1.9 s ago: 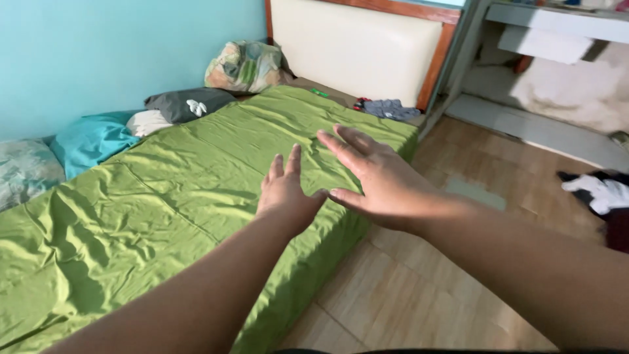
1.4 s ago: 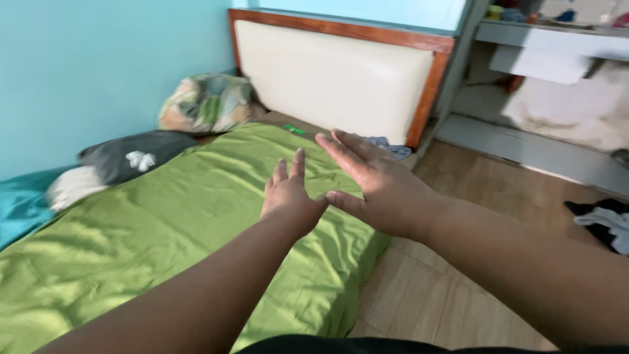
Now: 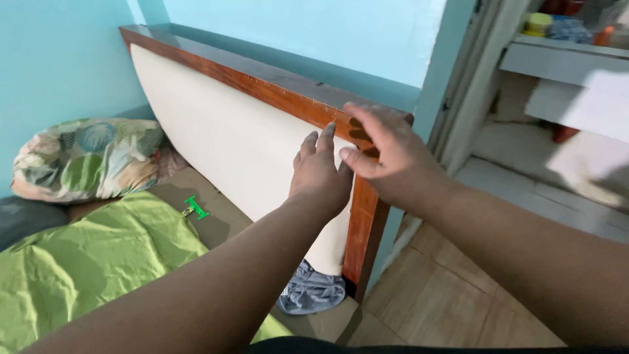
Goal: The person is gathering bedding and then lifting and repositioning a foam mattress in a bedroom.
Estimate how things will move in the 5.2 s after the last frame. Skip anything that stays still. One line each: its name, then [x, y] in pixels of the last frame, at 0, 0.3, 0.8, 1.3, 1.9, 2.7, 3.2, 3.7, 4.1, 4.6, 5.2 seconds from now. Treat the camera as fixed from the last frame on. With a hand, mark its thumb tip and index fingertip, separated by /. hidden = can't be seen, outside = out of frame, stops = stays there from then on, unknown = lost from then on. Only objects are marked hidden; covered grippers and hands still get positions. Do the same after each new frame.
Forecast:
left hand: [347, 165]/[327, 124] [369, 116]/[342, 95] [378, 99]/[338, 111] [387, 88]/[360, 119] [368, 100]/[347, 127] [363, 95]/[350, 113] [352, 88]/[332, 108] [339, 83]/[322, 110] [370, 107]/[360, 124] [392, 100]/[384, 125] [310, 123]/[294, 151]
right hand: [344, 153]/[348, 106] [370, 103]/[370, 79] [382, 95]/[371, 97] [397, 83]/[387, 100] [408, 86]/[387, 106] [388, 92]/[371, 104] [389, 88]/[376, 96] [377, 88]/[364, 96] [403, 109]/[387, 113] [432, 33]/[429, 40] [354, 113]/[344, 105]

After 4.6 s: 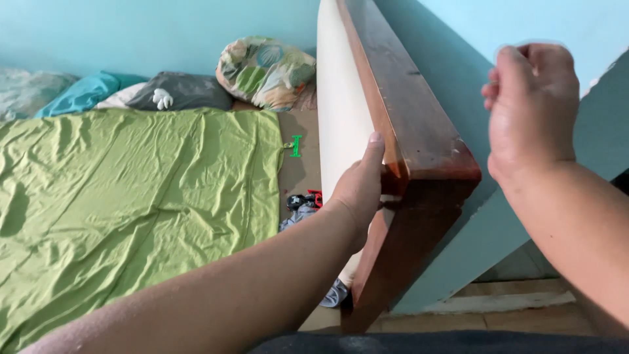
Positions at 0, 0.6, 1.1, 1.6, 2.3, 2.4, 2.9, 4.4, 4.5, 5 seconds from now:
left hand: [375, 135]/[384, 163] [203, 110]/[229, 135] [25, 147]/[80, 159] outside outside outside outside [172, 139]/[182, 136] [188, 142]/[195, 139] [238, 174]/[236, 174]
right hand: [502, 60]/[499, 70] [255, 122]/[264, 108] [145, 140]/[151, 138] outside outside outside outside [215, 161]/[246, 147] [234, 166]/[262, 155] [286, 214]/[305, 213]

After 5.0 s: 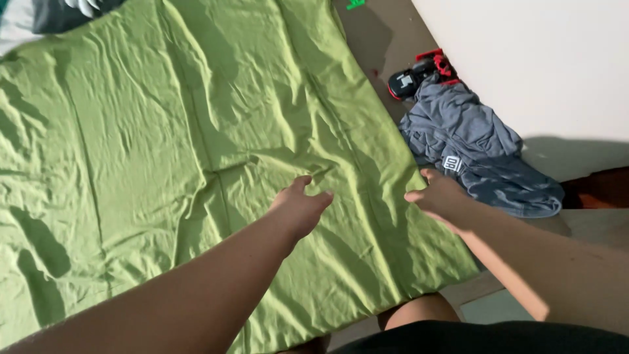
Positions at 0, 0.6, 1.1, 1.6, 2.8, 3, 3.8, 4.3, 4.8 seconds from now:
green bed sheet: [187, 162] [187, 162] [187, 162] [76, 206] hidden hidden outside hidden hidden
gray t-shirt: [472, 148] [472, 148] [472, 148] [358, 153] hidden hidden outside hidden hidden
left hand: [331, 195]/[307, 179] [355, 166]/[322, 172] [329, 179]/[319, 169] [306, 181]/[301, 178] unknown
right hand: [407, 198]/[423, 175] [349, 223]/[357, 224] [451, 133]/[461, 84] [333, 136]/[330, 141] unknown

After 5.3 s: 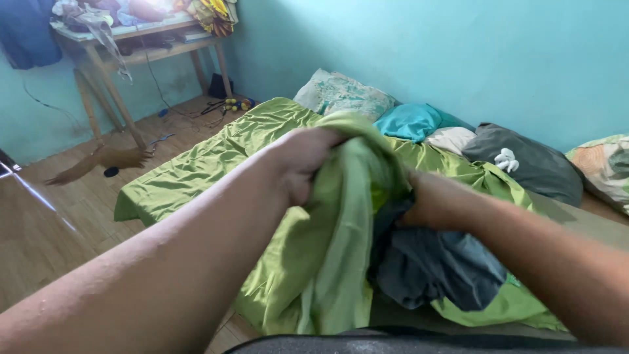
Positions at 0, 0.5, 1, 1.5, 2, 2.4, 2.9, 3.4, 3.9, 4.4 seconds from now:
green bed sheet: [329, 202] [310, 205] [262, 166] [204, 166] [214, 155] [220, 128] [207, 72] [190, 128] [199, 172] [199, 140]
gray t-shirt: [437, 264] [385, 253] [313, 237] [266, 216] [278, 207] [267, 184] [248, 154] [254, 152] [310, 136] [293, 188]
left hand: [357, 128]/[374, 147] [321, 200]/[304, 152] [283, 210]/[287, 190] [187, 135]/[207, 143] [205, 89]/[224, 104] [196, 84]/[178, 77] [237, 170]/[242, 127] [219, 146]/[249, 168] [186, 122]/[205, 139] [147, 43]/[165, 56]
right hand: [402, 220]/[390, 163] [364, 179]/[357, 182] [289, 149]/[285, 147] [242, 146]/[250, 125] [244, 164]/[242, 162] [252, 112]/[254, 120] [229, 60]/[228, 75] [264, 49]/[273, 49] [328, 47]/[337, 44] [278, 121]/[300, 94]

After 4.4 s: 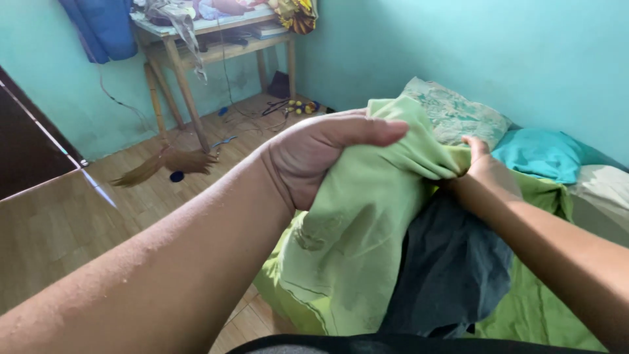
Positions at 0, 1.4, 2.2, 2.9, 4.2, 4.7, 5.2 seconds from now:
green bed sheet: [359, 216] [276, 135] [248, 132] [218, 127] [231, 117] [210, 96] [160, 84]
gray t-shirt: [452, 270] [326, 175] [334, 200] [290, 172] [273, 183] [248, 153] [160, 113]
left hand: [396, 123]/[414, 141] [287, 180]/[310, 173] [187, 56]/[217, 66] [181, 65]/[199, 80] [197, 65]/[223, 71] [170, 65]/[172, 69] [188, 88]/[204, 92]
right hand: [433, 179]/[458, 143] [289, 103]/[293, 111] [333, 142]/[344, 130] [282, 111]/[289, 119] [260, 151]/[266, 126] [243, 91]/[255, 95] [149, 45]/[157, 49]

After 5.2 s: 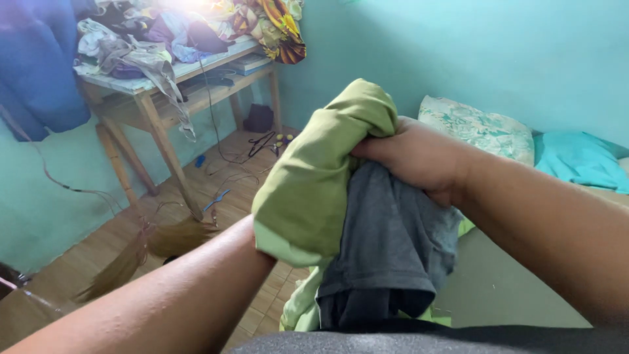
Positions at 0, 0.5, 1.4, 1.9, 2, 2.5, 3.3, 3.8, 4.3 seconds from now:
green bed sheet: [314, 187] [295, 185] [334, 205] [153, 210] [109, 220] [50, 187] outside outside outside
gray t-shirt: [391, 246] [387, 257] [446, 279] [246, 276] [196, 287] [126, 201] outside outside outside
left hand: [335, 179]/[351, 180] [327, 173]/[334, 154] [347, 155]/[375, 146] [131, 173]/[180, 165] [123, 185]/[170, 181] [15, 244]/[46, 239] outside outside outside
right hand: [350, 144]/[334, 143] [343, 150]/[338, 140] [393, 175]/[387, 171] [190, 119]/[177, 118] [122, 131]/[112, 128] [59, 64]/[56, 56] outside outside outside

